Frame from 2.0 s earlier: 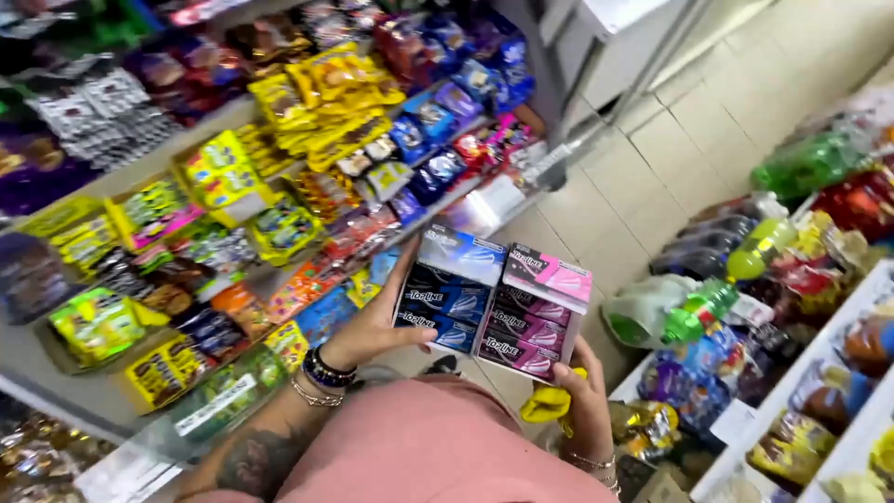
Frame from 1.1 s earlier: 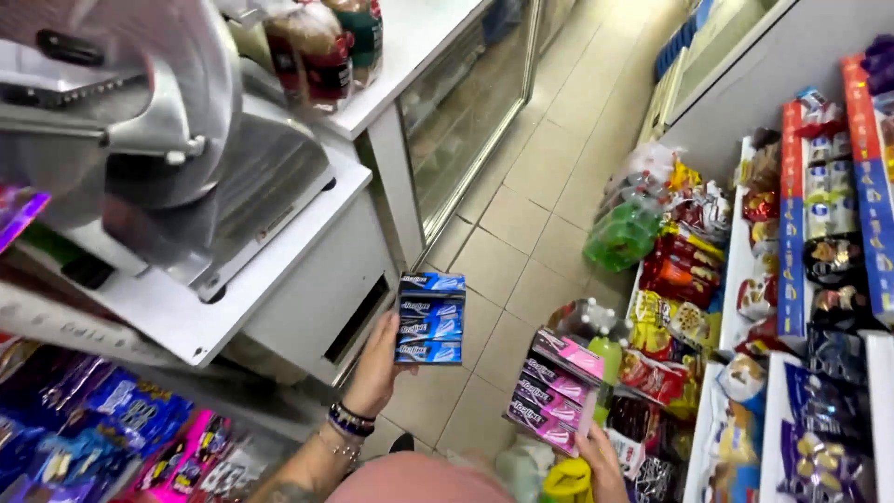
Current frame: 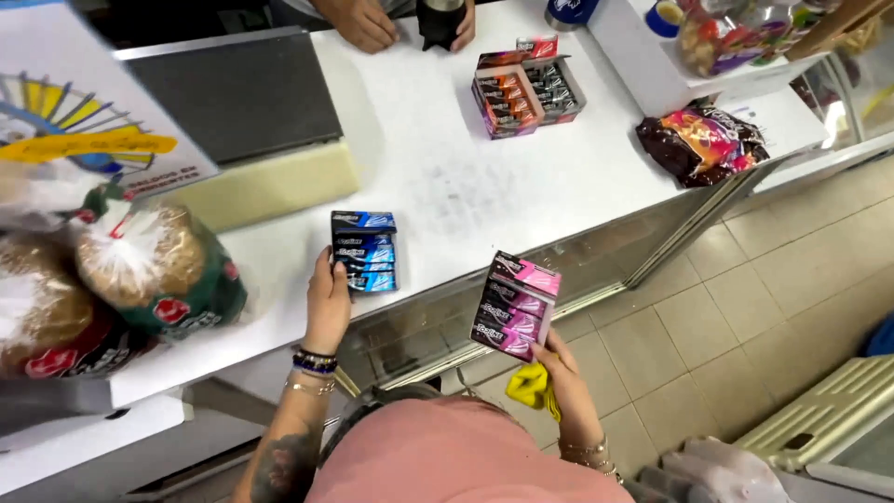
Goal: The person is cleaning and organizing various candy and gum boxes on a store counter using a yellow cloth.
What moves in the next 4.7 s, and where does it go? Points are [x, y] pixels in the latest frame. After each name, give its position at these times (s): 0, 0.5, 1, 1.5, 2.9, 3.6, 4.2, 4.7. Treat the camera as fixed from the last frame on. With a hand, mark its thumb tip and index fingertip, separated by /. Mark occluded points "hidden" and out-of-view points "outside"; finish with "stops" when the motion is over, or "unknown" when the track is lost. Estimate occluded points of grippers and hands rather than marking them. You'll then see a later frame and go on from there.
pink gum display box: [515, 306] [494, 213] [490, 217] [495, 219] [491, 195] [496, 192] [492, 197] [490, 196]
yellow cloth: [532, 388] [564, 245] [676, 204] [588, 214] [543, 192] [543, 191] [538, 198] [538, 199]
stack of pink and black gum packs: [510, 319] [495, 223] [497, 230] [502, 231] [495, 210] [503, 206] [503, 218] [501, 215]
left hand: [338, 261]/[338, 246] [468, 256]/[468, 249] [491, 218]/[483, 213] [479, 221]/[484, 208] [492, 256]/[473, 190] [505, 251]/[483, 186] [488, 221]/[484, 201] [482, 222]/[481, 204]
right hand: [532, 346]/[532, 320] [544, 211]/[561, 184] [670, 174]/[704, 143] [570, 210]/[559, 198] [532, 188]/[494, 167] [534, 184]/[497, 166] [531, 187]/[497, 172] [531, 188]/[498, 176]

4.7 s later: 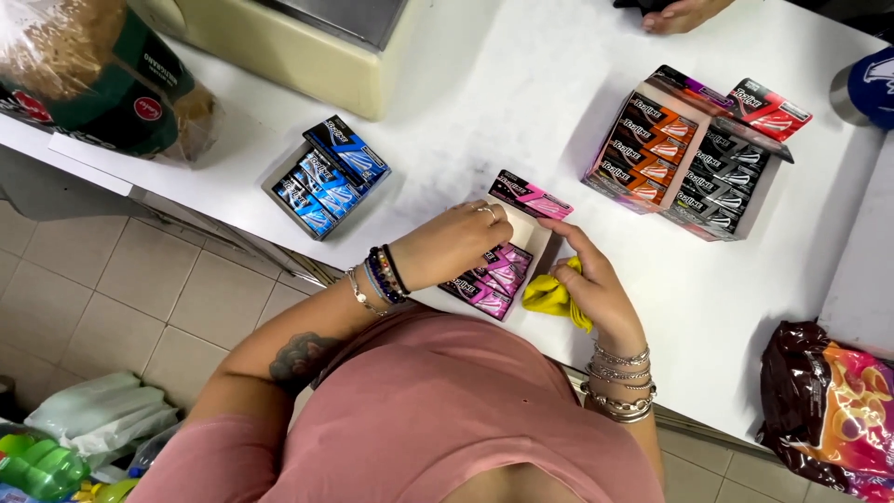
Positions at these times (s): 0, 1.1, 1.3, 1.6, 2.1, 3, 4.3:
pink gum display box: [508, 245] [499, 249] [500, 248] [513, 244] [545, 250] [3, 449] [321, 466]
yellow cloth: [556, 295] [553, 300] [554, 298] [571, 284] [594, 310] [291, 436] [347, 457]
stack of pink and black gum packs: [494, 275] [497, 307] [498, 308] [466, 199] [453, 191] [427, 206] [427, 206]
left hand: [483, 260]/[498, 242] [466, 318]/[487, 287] [473, 315]/[497, 287] [478, 209]/[463, 160] [464, 210]/[447, 162] [77, 451]/outside [226, 476]/[315, 368]
right hand: [558, 278]/[543, 230] [551, 277]/[530, 233] [556, 276]/[533, 232] [582, 260]/[564, 220] [617, 289]/[614, 239] [252, 416]/[247, 404] [351, 453]/[331, 444]

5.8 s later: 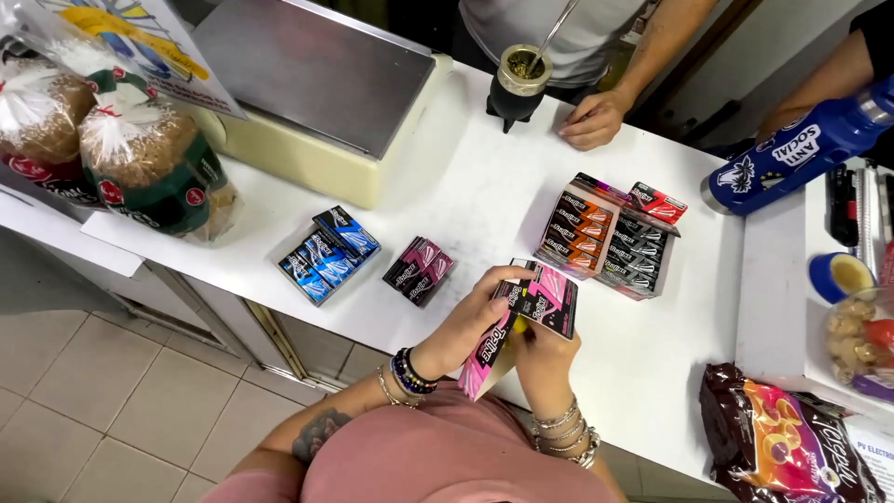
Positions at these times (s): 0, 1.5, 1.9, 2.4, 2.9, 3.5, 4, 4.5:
pink gum display box: [520, 319] [520, 289] [483, 289] [498, 342] [466, 349] [457, 347] [444, 325] [475, 334]
yellow cloth: [515, 330] [532, 317] [613, 355] [487, 342] [472, 339] [454, 340] [444, 357] [476, 338]
left hand: [505, 297]/[534, 276] [496, 267]/[532, 244] [436, 226]/[500, 214] [475, 301]/[521, 272] [441, 318]/[482, 287] [423, 315]/[465, 293] [416, 293]/[452, 265] [459, 314]/[490, 276]
right hand: [527, 329]/[521, 324] [541, 291]/[541, 280] [644, 369]/[637, 329] [511, 338]/[516, 334] [473, 336]/[476, 316] [458, 327]/[462, 312] [441, 353]/[436, 347] [486, 325]/[488, 300]

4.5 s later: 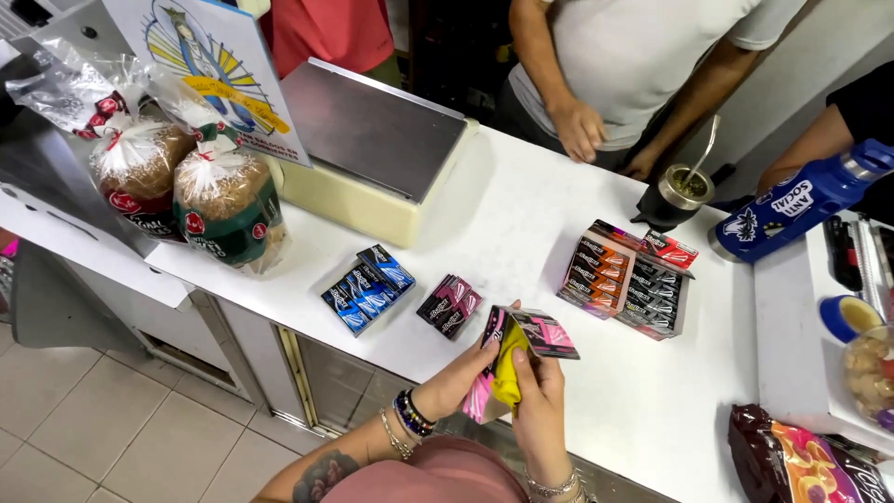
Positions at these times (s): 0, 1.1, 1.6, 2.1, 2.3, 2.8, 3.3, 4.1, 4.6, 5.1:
pink gum display box: [511, 358] [490, 343] [511, 357] [536, 336] [528, 308] [521, 336] [509, 332] [496, 341] [518, 334] [514, 307]
yellow cloth: [508, 366] [486, 402] [530, 369] [540, 356] [544, 351] [559, 348] [538, 364] [505, 367] [537, 365] [518, 389]
left hand: [499, 336]/[523, 306] [475, 318]/[495, 283] [495, 324]/[516, 293] [537, 298]/[546, 271] [519, 263]/[537, 245] [519, 302]/[527, 278] [520, 382]/[531, 355] [478, 393]/[498, 366] [507, 378]/[532, 357] [527, 361]/[538, 310]
right hand: [518, 353]/[519, 331] [476, 400]/[472, 394] [537, 363]/[547, 343] [538, 349]/[541, 320] [552, 355]/[546, 338] [548, 343]/[567, 308] [535, 344]/[544, 333] [513, 391]/[499, 370] [559, 344]/[537, 317] [514, 348]/[497, 353]

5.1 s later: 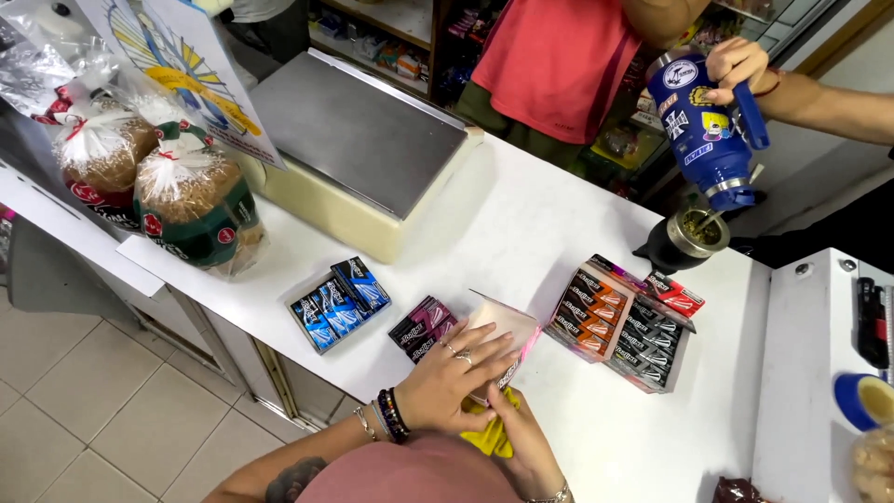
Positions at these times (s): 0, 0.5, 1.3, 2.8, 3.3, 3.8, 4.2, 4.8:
pink gum display box: [499, 338] [492, 346] [498, 373] [522, 378] [497, 371] stops
yellow cloth: [490, 430] [524, 414] [495, 389] [601, 444] [536, 486] [538, 454] [531, 399] [389, 446]
single pink and black gum pack: hidden hidden hidden [424, 318] [424, 318] [415, 323] [425, 329] [390, 379]
left hand: [497, 410]/[516, 357] [457, 341]/[474, 324] [477, 350]/[481, 318] [495, 358]/[491, 318] [423, 343]/[414, 308] [412, 336]/[405, 314] [420, 346]/[419, 320] [355, 394]/[400, 338]
right hand: [491, 386]/[474, 386] [505, 398]/[511, 402] [486, 388]/[496, 358] [601, 446]/[604, 428] [538, 489]/[520, 441] [548, 455]/[534, 423] [529, 396]/[541, 372] [388, 467]/[380, 430]

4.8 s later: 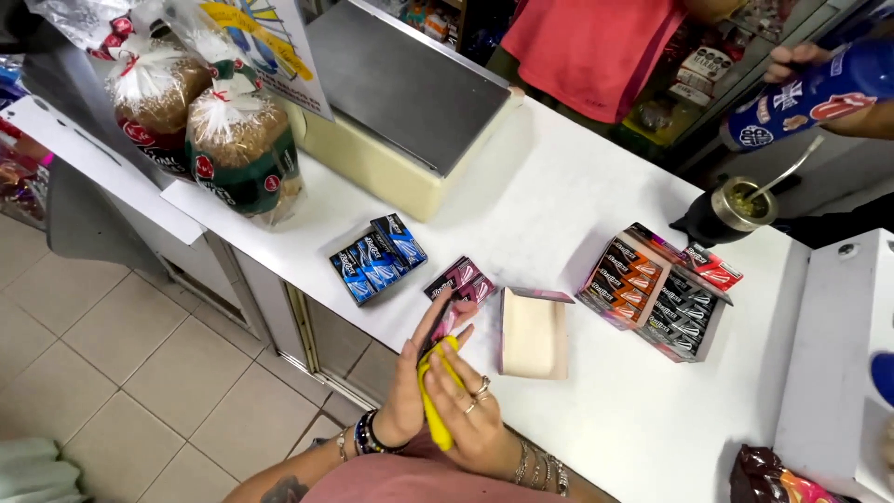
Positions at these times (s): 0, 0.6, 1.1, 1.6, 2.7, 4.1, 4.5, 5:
yellow cloth: [436, 391] [442, 383] [457, 347] [430, 390] [385, 355] [587, 436] [567, 423] [588, 420]
single pink and black gum pack: [444, 326] [435, 347] [429, 362] [400, 374] [297, 425] [508, 357] [542, 354] [538, 365]
left hand: [408, 338]/[447, 290] [420, 343]/[464, 315] [429, 366]/[445, 323] [402, 356]/[414, 343] [310, 422]/[294, 411] [505, 371]/[492, 349] [531, 367]/[532, 340] [500, 322]/[498, 310]
right hand: [435, 411]/[427, 376] [448, 400]/[437, 365] [476, 359]/[456, 314] [462, 352]/[416, 346] [363, 353]/[358, 339] [575, 419]/[576, 400] [558, 415]/[566, 374] [576, 405]/[589, 379]

